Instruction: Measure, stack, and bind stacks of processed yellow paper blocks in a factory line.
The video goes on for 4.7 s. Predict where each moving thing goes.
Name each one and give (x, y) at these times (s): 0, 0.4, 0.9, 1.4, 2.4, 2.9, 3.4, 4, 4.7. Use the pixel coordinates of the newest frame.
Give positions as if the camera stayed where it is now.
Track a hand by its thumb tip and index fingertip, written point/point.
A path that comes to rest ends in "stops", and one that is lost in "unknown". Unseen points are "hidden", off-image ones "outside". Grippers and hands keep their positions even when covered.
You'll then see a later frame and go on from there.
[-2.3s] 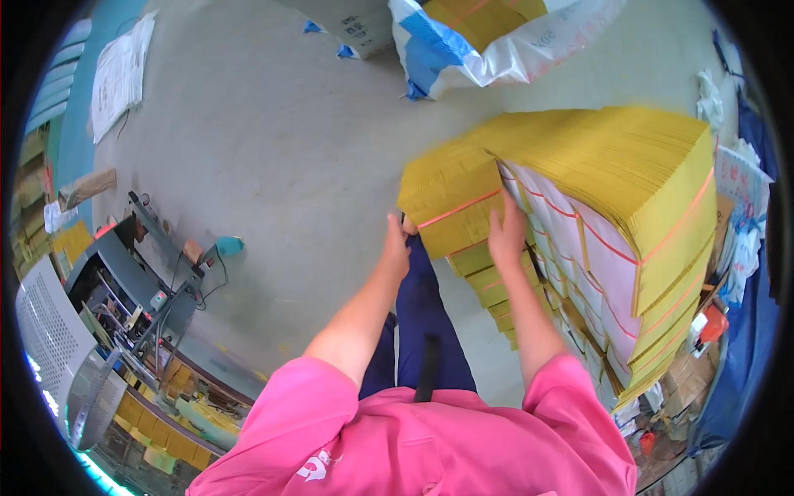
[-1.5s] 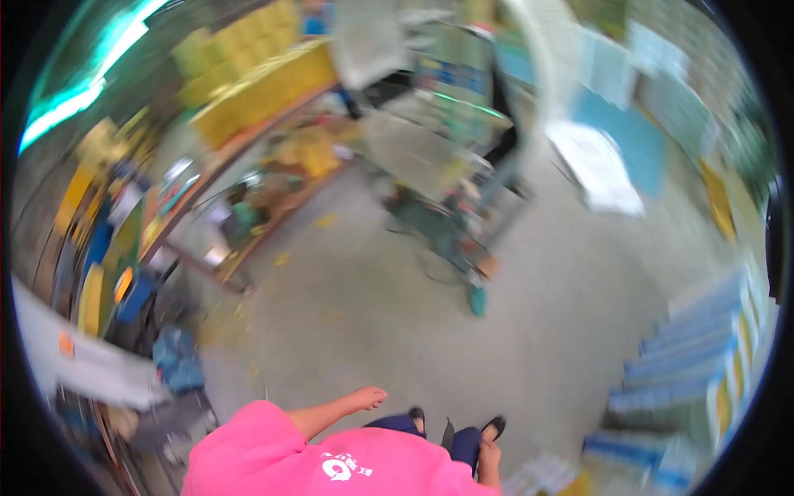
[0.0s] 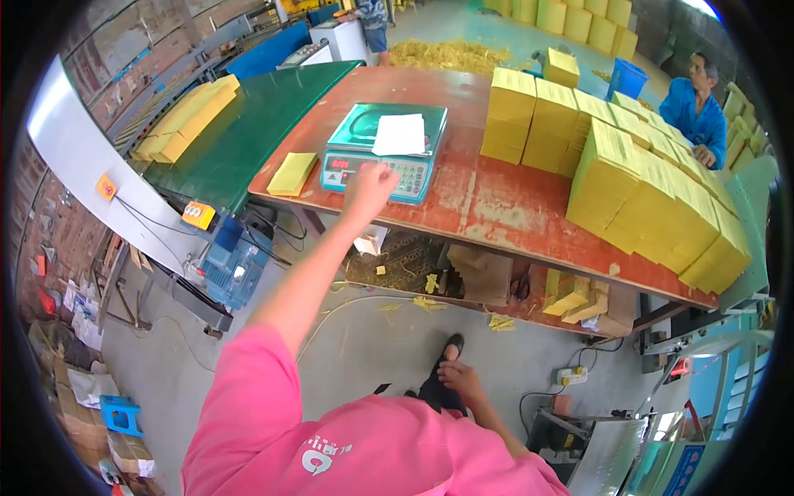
white paper sheet: (399, 134) (399, 134) (403, 135) (404, 134) (396, 126) (393, 128) (406, 137) (399, 118) (504, 62)
white paper sheet: hidden hidden hidden (417, 138) (409, 132) (406, 130) (439, 122) (438, 127) (487, 192)
left hand: (398, 178)/(387, 179) (423, 147)/(397, 125) (420, 147)/(402, 134) (403, 140)/(400, 141) (404, 137)/(400, 142) (395, 138)/(393, 140) (382, 131)/(382, 127) (379, 124)/(371, 131) (487, 64)/(484, 70)
right hand: (447, 368)/(441, 365) (462, 270)/(451, 268) (456, 176)/(447, 174) (431, 137)/(427, 133) (414, 129)/(410, 135) (412, 135)/(413, 139) (441, 138)/(441, 141) (443, 134)/(442, 134) (508, 200)/(516, 186)

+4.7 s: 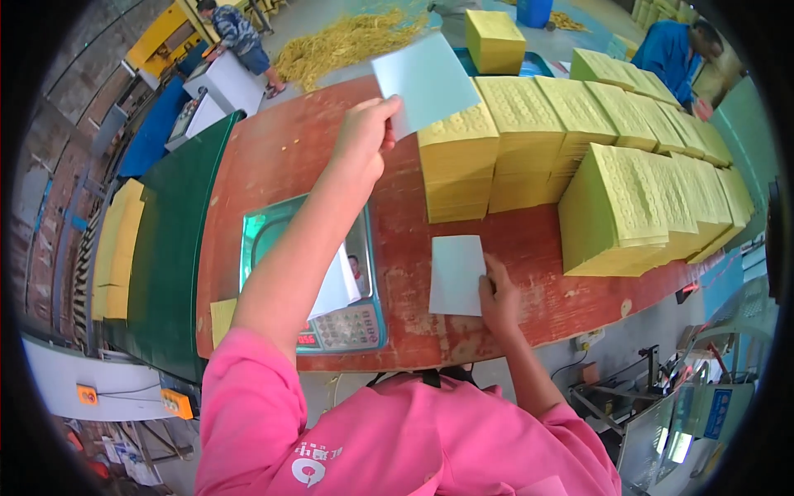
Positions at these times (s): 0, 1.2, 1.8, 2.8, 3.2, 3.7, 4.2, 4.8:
stack of yellow paper: (457, 155) (457, 155) (457, 155) (455, 189) (504, 325) (519, 393) (515, 402) outside
white paper sheet: (424, 83) (441, 109) (440, 109) (439, 154) (489, 328) (506, 375) (465, 358) (623, 480)
white paper sheet: (457, 275) (449, 276) (447, 278) (456, 317) (526, 380) (481, 384) (502, 422) outside
left hand: (398, 99)/(396, 114) (416, 113)/(404, 127) (398, 67)/(385, 82) (448, 120)/(436, 126) (507, 270)/(502, 254) (500, 324)/(508, 268) (474, 335)/(484, 307) (623, 473)/(629, 466)
right hand: (486, 279)/(490, 254) (476, 281)/(477, 262) (474, 282)/(474, 264) (484, 307)/(479, 307) (538, 368)/(531, 368) (493, 369)/(486, 368) (523, 419)/(521, 411) outside

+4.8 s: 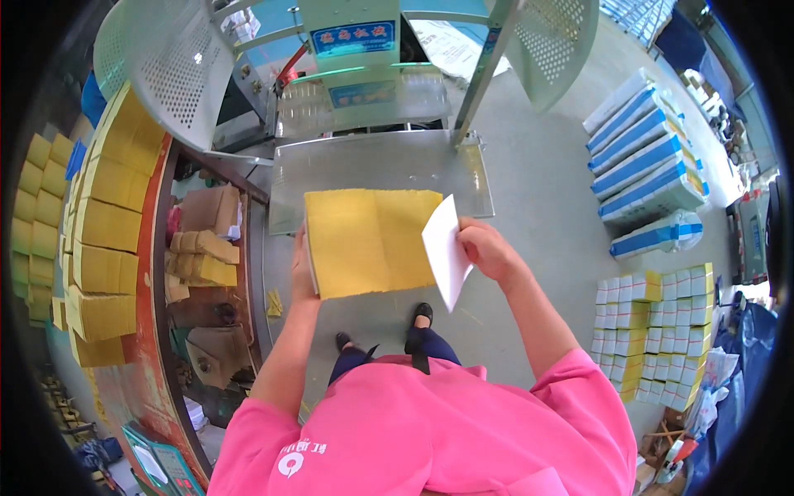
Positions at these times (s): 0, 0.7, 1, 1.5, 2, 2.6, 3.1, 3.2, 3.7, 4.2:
stack of yellow paper: (372, 242) (386, 177) (389, 183) (386, 177) (387, 173) (387, 167) (386, 178) (386, 179) (391, 143) (411, 121)
white paper sheet: (309, 246) (326, 189) (325, 189) hidden hidden hidden hidden hidden (329, 148) (346, 132)
white paper sheet: (447, 252) (457, 166) (450, 167) (444, 172) (447, 167) hidden hidden hidden hidden hidden
left hand: (312, 240)/(317, 224) (329, 192)/(337, 188) (324, 186)/(332, 184) (319, 174)/(333, 174) (320, 173)/(332, 173) (324, 172)/(333, 170) (325, 177)/(329, 184) (330, 178)/(333, 185) (340, 163)/(339, 159) (350, 146)/(351, 138)
right hand: (458, 237)/(450, 236) (460, 157)/(446, 154) (456, 168)/(448, 166) (447, 172)/(440, 162) (445, 158)/(435, 162) (445, 146)/(434, 148) (444, 158)/(435, 159) (439, 160)/(432, 160) (447, 143)/(441, 131) (464, 113)/(462, 90)

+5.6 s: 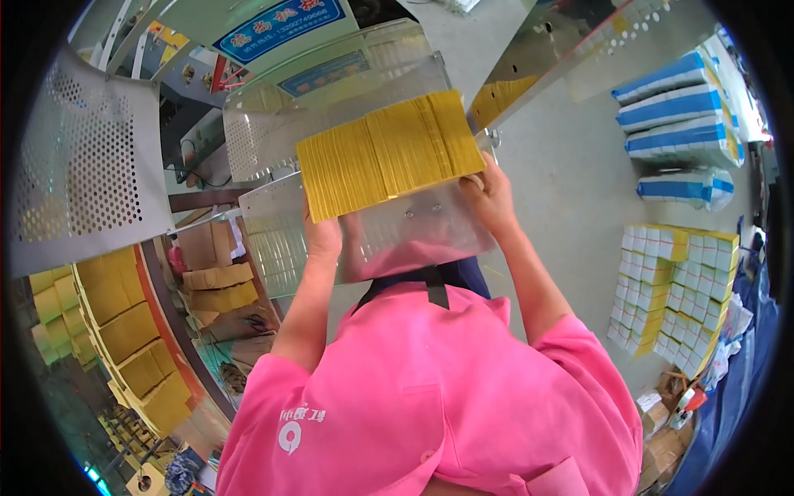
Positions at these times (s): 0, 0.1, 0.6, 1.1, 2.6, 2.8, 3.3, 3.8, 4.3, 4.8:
stack of yellow paper: (390, 154) (386, 150) (391, 202) (401, 204) (399, 202) stops
left hand: (317, 188)/(323, 174) (318, 186)/(324, 172) (298, 212)/(328, 204) (361, 221)/(348, 210) (346, 220)/(341, 210) stops
right hand: (465, 180)/(462, 156) (458, 179)/(455, 153) (443, 187)/(467, 184) (450, 179)/(473, 190) (460, 172)/(472, 185) (457, 173)/(473, 186) (453, 199)/(474, 191) (465, 193)/(481, 188) (461, 199)/(466, 162) (448, 204)/(460, 193)

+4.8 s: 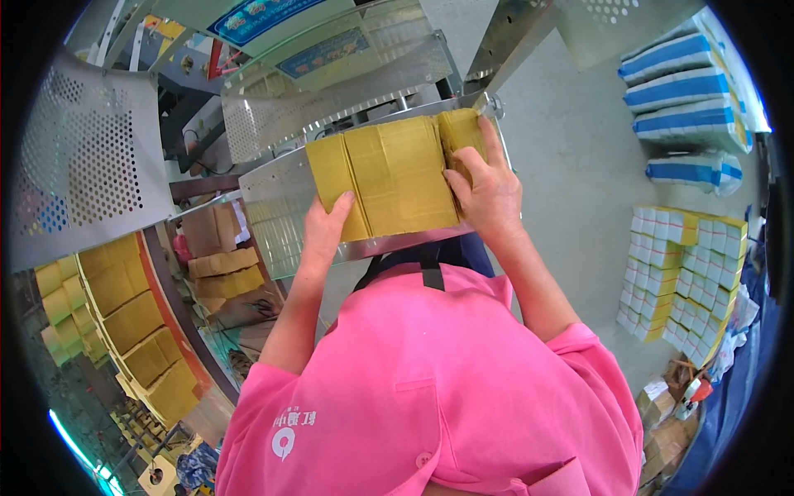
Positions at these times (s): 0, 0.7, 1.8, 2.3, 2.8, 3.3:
stack of yellow paper: (397, 175) (403, 178) (399, 179) (401, 178) (372, 184) (370, 181)
left hand: (347, 194)/(341, 184) (349, 197)/(342, 187) (351, 198)/(342, 188) (344, 192)/(339, 184) (325, 194)/(327, 188) (319, 192)/(324, 189)
right hand: (452, 175)/(464, 163) (458, 178)/(472, 160) (466, 179)/(490, 129) (481, 165)/(475, 155) (436, 167)/(434, 150) (432, 163)/(429, 148)

